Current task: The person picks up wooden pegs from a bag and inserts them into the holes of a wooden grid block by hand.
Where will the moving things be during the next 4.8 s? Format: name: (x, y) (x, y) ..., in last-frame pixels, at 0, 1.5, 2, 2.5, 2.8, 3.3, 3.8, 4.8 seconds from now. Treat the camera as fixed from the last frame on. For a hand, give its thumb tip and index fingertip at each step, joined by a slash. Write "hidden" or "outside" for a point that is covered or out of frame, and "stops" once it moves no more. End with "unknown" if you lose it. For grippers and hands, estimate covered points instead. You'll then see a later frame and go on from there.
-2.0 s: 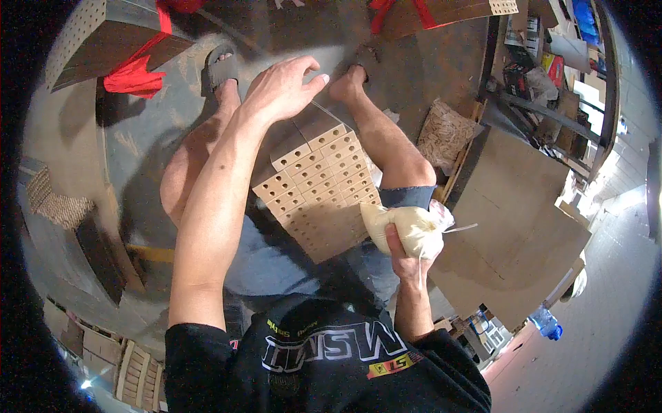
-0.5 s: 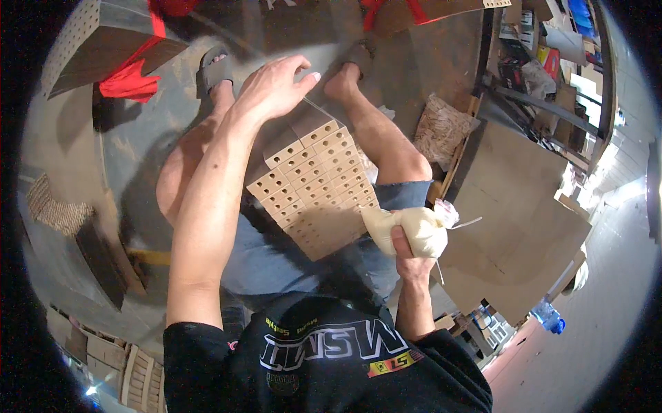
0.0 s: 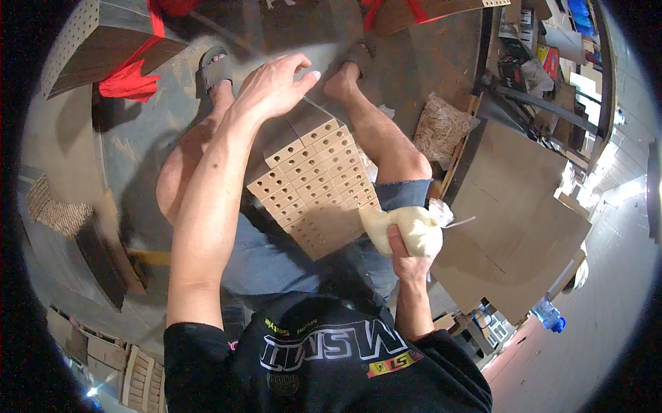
cream-colored glue bag: (407, 230) (409, 235) (419, 239) (418, 233) (420, 239) (409, 238) (419, 243) (418, 244)
right hand: (392, 227)/(403, 216) (392, 231)/(403, 220) (403, 235)/(414, 223) (403, 227)/(415, 217) (402, 233)/(414, 223) (392, 236)/(404, 224) (405, 239)/(415, 228) (403, 239)/(415, 227)

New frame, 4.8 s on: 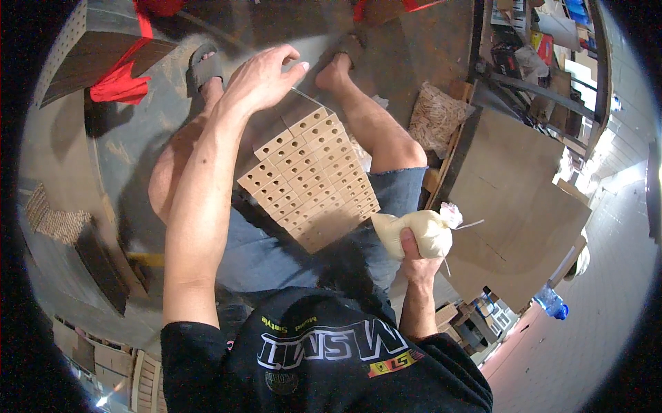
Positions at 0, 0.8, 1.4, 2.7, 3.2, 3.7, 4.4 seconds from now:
cream-colored glue bag: (417, 233) (415, 226) (448, 263) (427, 233) (409, 211) (404, 209) (416, 210)
left hand: (304, 65)/(291, 54) (301, 63)/(289, 53) (327, 192)/(323, 159) (254, 194)/(227, 160) (214, 177)/(197, 169) stops
right hand: (401, 228)/(413, 216) (403, 220)/(414, 212) (472, 254)/(462, 238) (442, 235)/(434, 212) (412, 209)/(419, 191) (399, 207)/(405, 190) (411, 208)/(420, 190)

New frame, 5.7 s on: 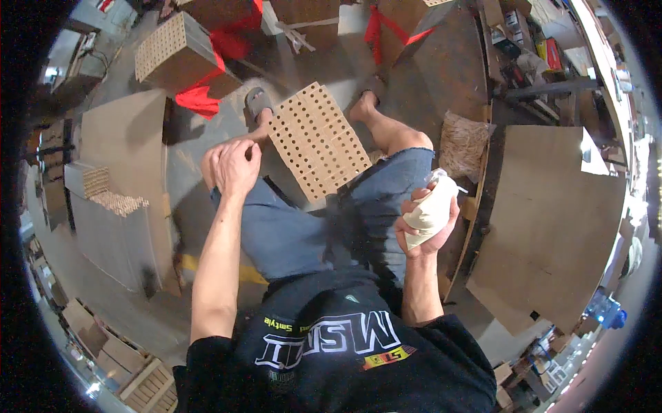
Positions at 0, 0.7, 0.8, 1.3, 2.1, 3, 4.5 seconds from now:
cream-colored glue bag: (431, 210) (368, 203) (358, 202) (370, 237) (411, 165) (405, 159) (405, 159)
left hand: (256, 147)/(250, 144) (373, 247)/(375, 232) (372, 250)/(371, 247) (386, 264)/(386, 263) (241, 107)/(236, 96) (188, 161)/(175, 165) (173, 173)/(183, 172)
right hand: (455, 197)/(436, 183) (423, 222)/(378, 183) (419, 225)/(388, 180) (386, 262)/(410, 213) (428, 159)/(428, 150) (478, 163)/(486, 157) (356, 109)/(354, 110)

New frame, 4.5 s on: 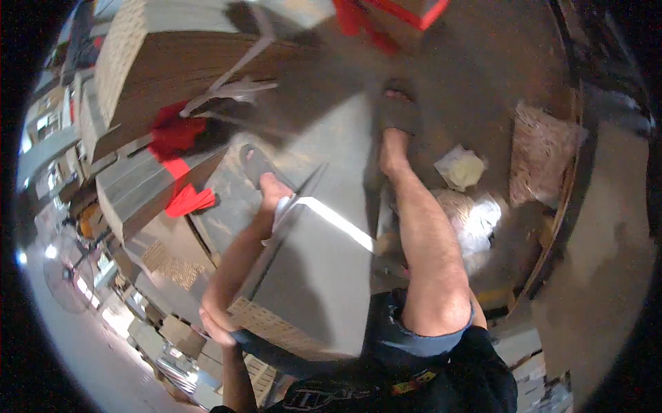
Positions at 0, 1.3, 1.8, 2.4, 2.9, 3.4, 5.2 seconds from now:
handful of wooden pegs: hidden (462, 359) (304, 340) (298, 349) (296, 369) (302, 348) (297, 342)
left hand: (198, 309)/(207, 294) (272, 369)/(267, 352) (276, 327)/(285, 329) (278, 322)/(289, 323) (293, 328)/(300, 339) (281, 322)/(298, 333) (282, 317)/(295, 331)
right hand: (385, 125)/(384, 121) (475, 346)/(467, 343) (288, 328)/(288, 321) (290, 351)/(285, 347) (268, 367)/(261, 367) (274, 349)/(272, 344) (255, 306)/(255, 305)

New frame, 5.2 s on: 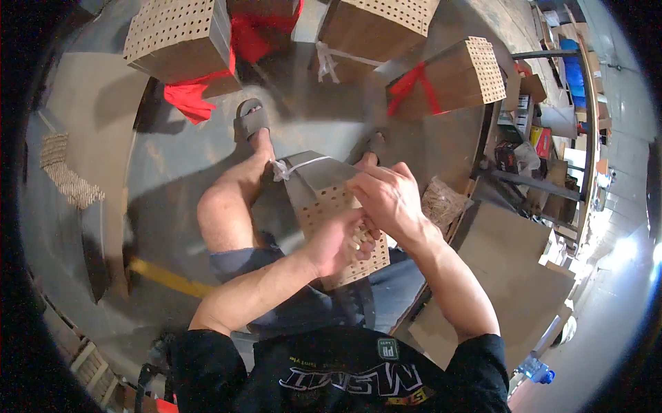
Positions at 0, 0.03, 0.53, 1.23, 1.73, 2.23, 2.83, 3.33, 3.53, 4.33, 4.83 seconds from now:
handful of wooden pegs: (359, 240) (359, 239) (345, 226) (329, 243) (336, 244) (329, 238) (343, 259) (324, 250) (330, 254) (329, 248) (327, 246)
left hand: (361, 209)/(369, 223) (360, 209)/(367, 222) (350, 194)/(357, 211) (330, 207)/(339, 227) (342, 210)/(347, 225) (327, 207)/(336, 222) (348, 224)/(354, 243) (325, 217)/(336, 229) (331, 222)/(341, 233) (332, 220)/(342, 225) (328, 214)/(339, 222)
right hand: (360, 187)/(360, 186) (359, 187)/(359, 187) (376, 246)/(382, 238) (380, 179)/(382, 171) (370, 183)/(370, 173) (344, 173)/(341, 163) (370, 244)/(362, 232) (361, 215)/(360, 209) (348, 188)/(350, 176) (342, 194)/(339, 188) (340, 194)/(336, 186)

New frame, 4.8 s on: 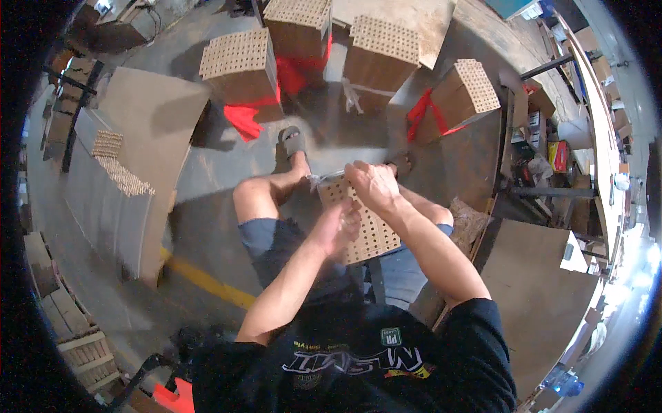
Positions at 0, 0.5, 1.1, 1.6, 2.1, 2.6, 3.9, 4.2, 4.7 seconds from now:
handful of wooden pegs: (345, 224) (354, 238) (349, 230) (347, 228) (359, 238) (350, 234) stops
left hand: (347, 198)/(356, 205) (361, 213)/(367, 226) (352, 205)/(359, 214) (352, 202)/(360, 210) (362, 209)/(373, 214) (353, 210)/(358, 218) (349, 205)/(359, 208) stops
right hand: (356, 182)/(354, 175) (371, 223)/(362, 221) (349, 175)/(350, 171) (351, 178)/(351, 170) (366, 231)/(367, 224) (350, 185)/(349, 179) (361, 214)/(360, 207) (344, 189)/(344, 183) (339, 197)/(333, 189)

